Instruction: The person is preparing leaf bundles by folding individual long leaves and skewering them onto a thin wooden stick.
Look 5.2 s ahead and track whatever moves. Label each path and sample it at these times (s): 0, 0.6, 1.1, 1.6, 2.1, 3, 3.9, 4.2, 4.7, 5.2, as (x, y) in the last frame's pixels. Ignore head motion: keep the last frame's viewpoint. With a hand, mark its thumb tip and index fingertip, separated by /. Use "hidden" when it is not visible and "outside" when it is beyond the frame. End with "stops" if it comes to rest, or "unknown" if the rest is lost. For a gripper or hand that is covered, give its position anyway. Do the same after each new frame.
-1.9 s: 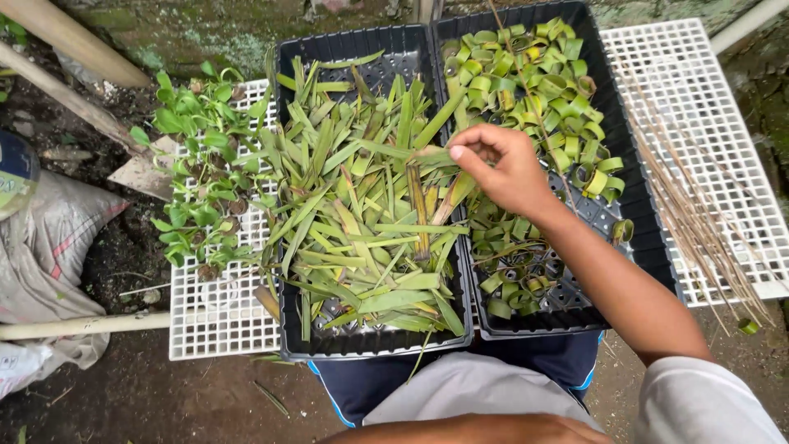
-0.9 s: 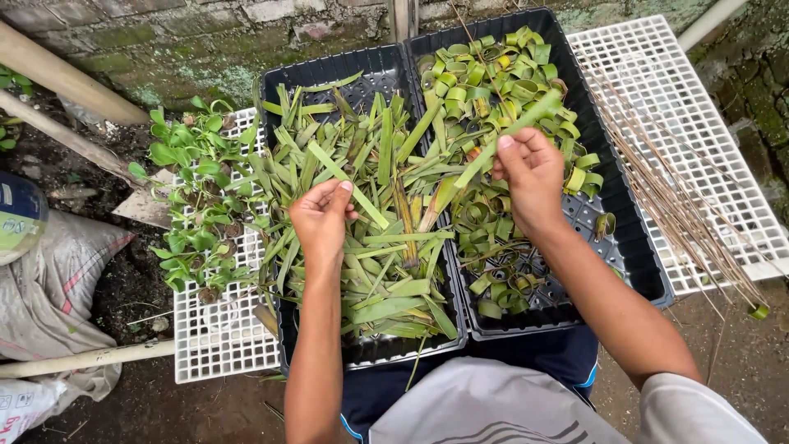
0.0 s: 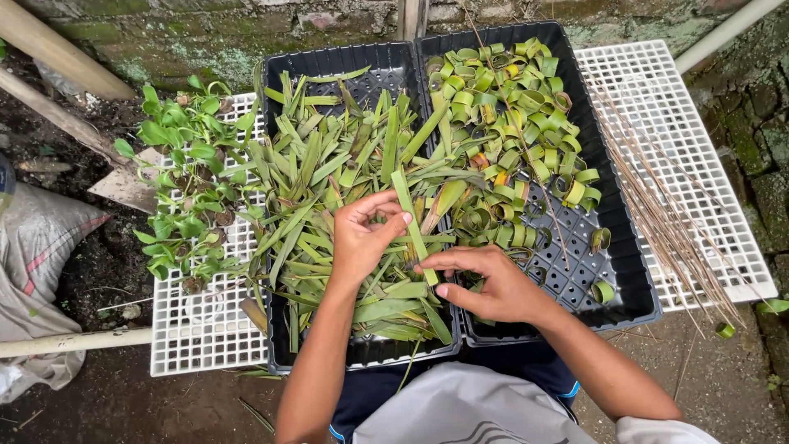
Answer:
light green leaf strip: (413, 227) (435, 234) (445, 243) (442, 243) (440, 224) (417, 214) (218, 209) (254, 199) (266, 198) (307, 197)
thin wooden stick: (520, 138) (520, 138) (520, 138) (520, 138) (520, 138) (520, 138) (672, 265) (683, 267) (738, 164) (690, 207)
left hand: (411, 220)/(404, 194) (426, 225)/(437, 210) (427, 233)/(447, 233) (429, 234)/(446, 235) (436, 233)/(437, 225) (425, 227)/(426, 216) (229, 214)/(226, 216) (258, 205)/(260, 212) (273, 206)/(276, 208) (316, 205)/(313, 199)
right hand: (436, 285)/(419, 269) (441, 245)/(450, 215) (445, 245)/(456, 220) (450, 246)/(463, 229) (444, 238)/(470, 224) (551, 213)/(565, 186) (694, 277)/(684, 262) (701, 280)/(692, 264) (771, 291)/(756, 240) unknown

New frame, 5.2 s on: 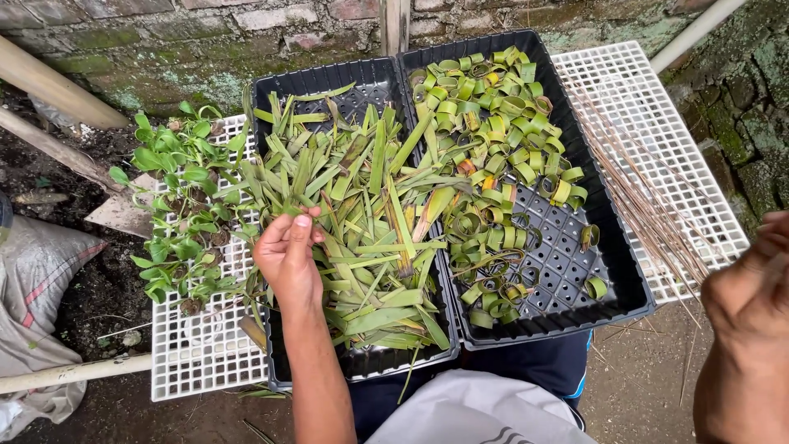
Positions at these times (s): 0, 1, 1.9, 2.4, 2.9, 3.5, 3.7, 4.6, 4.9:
light green leaf strip: (296, 210) (425, 229) (428, 236) (429, 238) (434, 241) (438, 242) (439, 242) (442, 265) (443, 261)
thin wooden stick: (661, 193) (568, 288) (587, 292) (591, 290) (591, 286) (593, 290) (588, 272) (596, 264) (599, 264)
left hand: (305, 217)/(302, 211) (432, 248)/(431, 230) (431, 249)/(429, 239) (432, 253)/(428, 242) (435, 251)/(440, 249) (436, 252)/(444, 249) (431, 255)/(436, 248) (442, 271)/(444, 271) (440, 267)/(443, 266)

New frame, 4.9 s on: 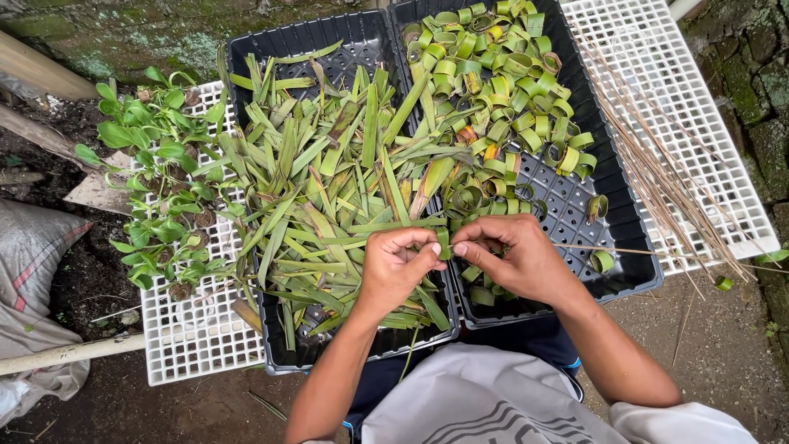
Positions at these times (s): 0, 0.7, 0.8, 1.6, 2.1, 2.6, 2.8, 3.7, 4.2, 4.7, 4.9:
light green leaf strip: (443, 243) (450, 235) (450, 234) (439, 221) (498, 257) hidden hidden hidden hidden hidden hidden
thin wooden stick: (619, 250) (624, 245) (624, 245) (638, 336) (672, 316) (678, 327) (693, 302) (467, 150) stops
olive green ribbed leaf strip: hidden hidden hidden hidden hidden hidden hidden (416, 181) (423, 186) (424, 212) (433, 217)
left hand: (440, 249)/(443, 248) (448, 249)/(449, 244) (449, 249)/(448, 244) (438, 237)/(438, 236) (498, 258)/(501, 256) (487, 252)/(490, 232) (465, 247)/(466, 227) (416, 188)/(414, 176) (376, 173)/(365, 143) (416, 196)/(420, 190) (412, 205)/(419, 188)
right hand: (453, 247)/(448, 247) (461, 241)/(453, 242) (460, 242)/(453, 242) (492, 273)/(481, 266) (563, 296)/(564, 288) (596, 298)/(589, 291) (614, 295)/(585, 279) (457, 202)/(455, 184) (429, 185)/(430, 166) (427, 206)/(431, 170) (438, 204)/(436, 171)

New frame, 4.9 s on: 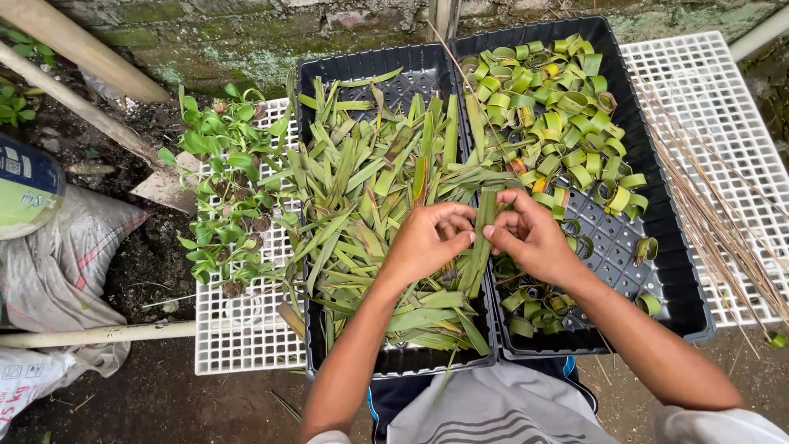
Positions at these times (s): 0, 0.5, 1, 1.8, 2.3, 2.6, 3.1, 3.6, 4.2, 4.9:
olive green ribbed leaf strip: (480, 244) (451, 312) stops
short wide green leaf strip: hidden hidden hidden (412, 163) (373, 164) (360, 160) (329, 129) hidden hidden hidden
left hand: (465, 234)/(473, 218) (374, 177)/(370, 167) (353, 160)/(341, 133) (410, 169)/(401, 143) (368, 171)/(373, 171) (358, 164)/(356, 152) (329, 136)/(332, 125) (384, 157)/(379, 121) (394, 231)/(399, 202) (353, 140)/(348, 126)
right hand: (489, 233)/(490, 202) (532, 278)/(514, 257) (567, 289)/(551, 272) (592, 308)/(573, 290) (591, 329)/(573, 312) (599, 338)/(581, 321) (606, 322)/(599, 311) (601, 331)/(594, 319) (610, 302)/(603, 288) (596, 297)/(588, 280)

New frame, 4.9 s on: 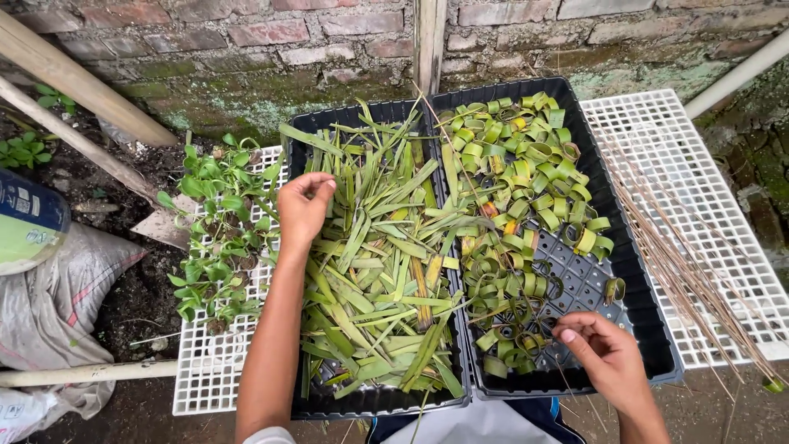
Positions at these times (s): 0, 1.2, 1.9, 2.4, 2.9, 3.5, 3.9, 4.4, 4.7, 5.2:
narrow gray-green leaf strip: hidden hidden hidden (388, 230) (436, 270) hidden hidden hidden hidden hidden
dark green leaf strip: hidden hidden hidden hidden hidden hidden (454, 190) (378, 208) (388, 218) (400, 248)
left hand: (334, 186)/(330, 172) (389, 289)/(411, 298) (443, 241)/(441, 245) (391, 234)/(390, 251) (436, 274)/(435, 289) (419, 270)/(415, 235) (435, 296)/(423, 263) (434, 293)/(422, 264) (429, 289)/(422, 261) (401, 237)/(398, 255)
right hand: (564, 337)/(558, 320) (553, 338)/(546, 321) (559, 341)/(553, 325) (502, 318)/(496, 306) (454, 321)/(445, 322) (474, 249)/(463, 240) (463, 206)/(458, 193) (383, 214)/(364, 198) (391, 225)/(373, 203) (417, 283)/(417, 254)

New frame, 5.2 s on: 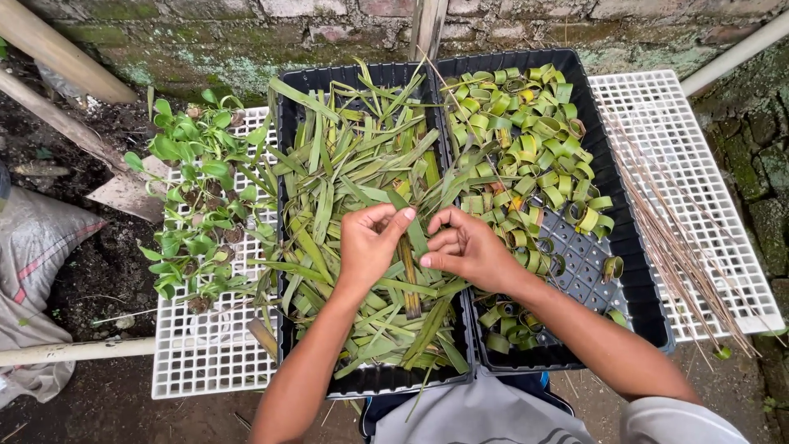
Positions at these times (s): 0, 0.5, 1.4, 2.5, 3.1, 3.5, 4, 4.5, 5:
dark green pointed leaf strip: hidden hidden hidden hidden hidden hidden (404, 174) (399, 199) (373, 185)
left hand: (412, 213)/(408, 232) (423, 233)/(411, 235) (439, 269)/(419, 235) (444, 270)/(430, 238) (445, 271)/(429, 237) (442, 269)/(428, 238) (444, 276)/(434, 249) (375, 198)/(367, 181) (337, 201)/(322, 153)
right hand: (427, 262)/(426, 231) (427, 279)/(425, 261) (324, 203)/(319, 176) (422, 226)/(401, 211) (365, 121)/(384, 93) (385, 212)/(378, 205) (393, 178)/(386, 173) (396, 199)/(385, 192) (409, 175)/(406, 140)

